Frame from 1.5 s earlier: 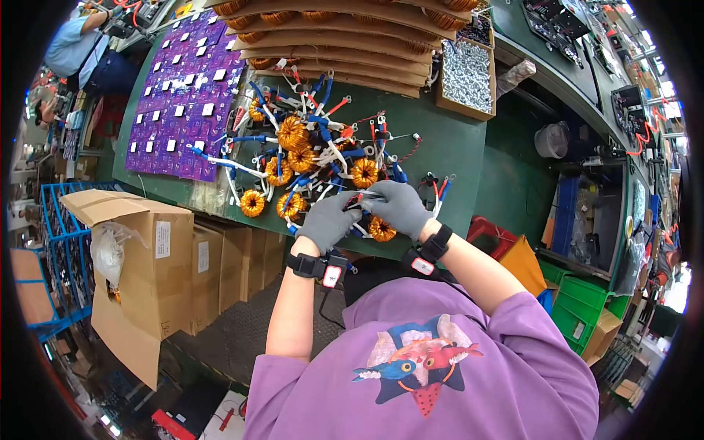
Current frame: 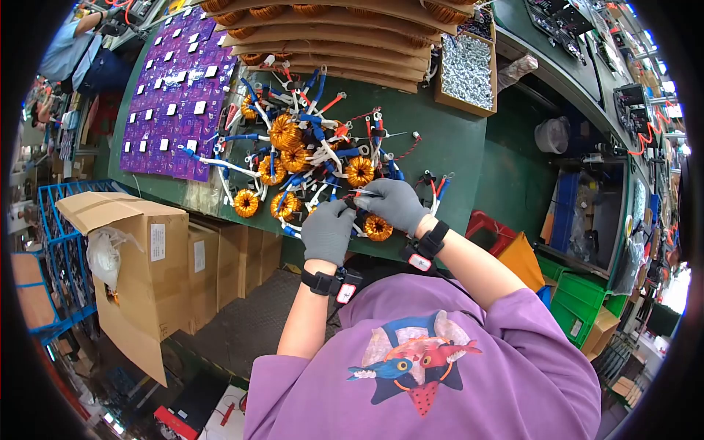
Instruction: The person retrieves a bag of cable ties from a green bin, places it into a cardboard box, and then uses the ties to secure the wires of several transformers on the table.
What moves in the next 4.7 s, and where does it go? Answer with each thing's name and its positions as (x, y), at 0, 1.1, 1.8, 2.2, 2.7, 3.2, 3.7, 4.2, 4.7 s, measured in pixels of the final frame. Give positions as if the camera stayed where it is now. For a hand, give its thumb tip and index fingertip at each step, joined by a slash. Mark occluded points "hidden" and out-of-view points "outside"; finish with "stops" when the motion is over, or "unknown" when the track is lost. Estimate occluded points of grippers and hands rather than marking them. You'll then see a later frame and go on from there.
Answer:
small metal snips: (366, 194) (378, 180) (425, 178) (449, 178) (424, 183) (437, 197) (421, 196) stops
copper toroidal transformer with wires: (377, 228) (378, 227) (376, 230) (382, 233) (389, 238) stops
copper toroidal transformer with wires: (433, 202) (433, 202) (433, 202) (433, 202) (433, 202) (436, 227) (433, 226) stops
left hand: (354, 210)/(348, 209) (352, 209)/(351, 207) (356, 206)/(342, 184) (393, 205)/(378, 181) (393, 212)/(387, 200) (415, 217)/(403, 200) (409, 214)/(398, 199) stops
right hand: (359, 202)/(363, 195) (361, 190)/(358, 194) (363, 204)/(363, 199) (446, 184)/(442, 181) (426, 189)/(424, 189) (430, 208)/(428, 204) (415, 209)/(418, 203) (414, 210)/(419, 205) (417, 206)/(421, 199)

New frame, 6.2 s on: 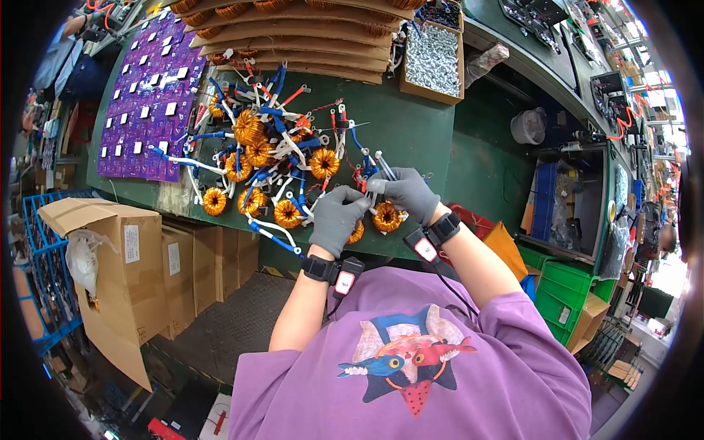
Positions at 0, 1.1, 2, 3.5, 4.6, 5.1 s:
small metal snips: (386, 168) (460, 188) (450, 192) (445, 182) (441, 187) (432, 190)
copper toroidal transformer with wires: (386, 216) (382, 211) (383, 213) (379, 210) (379, 209) (377, 204)
left hand: (366, 199)/(362, 200) (430, 210)/(420, 193) (425, 217)/(418, 201) (422, 215)/(414, 197) (421, 213)/(412, 193) (415, 213)/(405, 211)
right hand: (371, 182)/(370, 187) (452, 196)/(450, 196) (438, 207)/(435, 205) (436, 201)/(437, 201) (432, 205)/(434, 204) (420, 206)/(425, 201)

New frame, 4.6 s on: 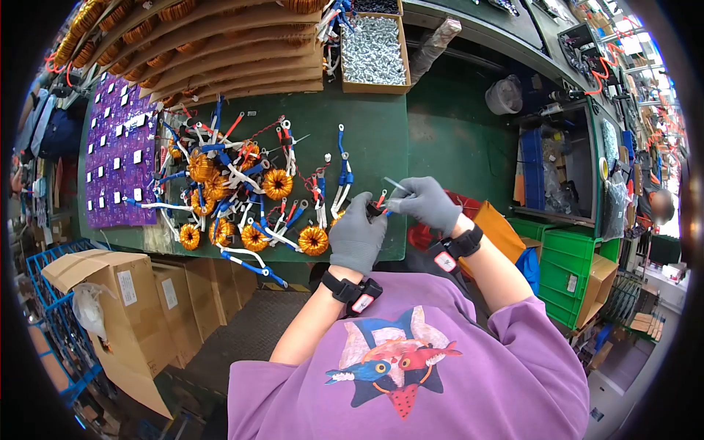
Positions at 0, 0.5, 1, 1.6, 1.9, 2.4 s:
small metal snips: (396, 185) (388, 189) (389, 179) (391, 182) (401, 165) (336, 213)
copper toroidal transformer with wires: (340, 218) (338, 212) (337, 213) (336, 209) (367, 166) (342, 177)
left hand: (380, 215)/(368, 196) (374, 216)/(366, 216) (374, 215)/(374, 210) (376, 202)/(367, 195) (369, 183)/(355, 162) (206, 185)/(190, 184)
right hand: (389, 206)/(392, 204) (377, 209)/(384, 201) (378, 192)/(379, 194) (378, 195)/(381, 194) (380, 177)/(377, 174) (323, 225)/(346, 200)

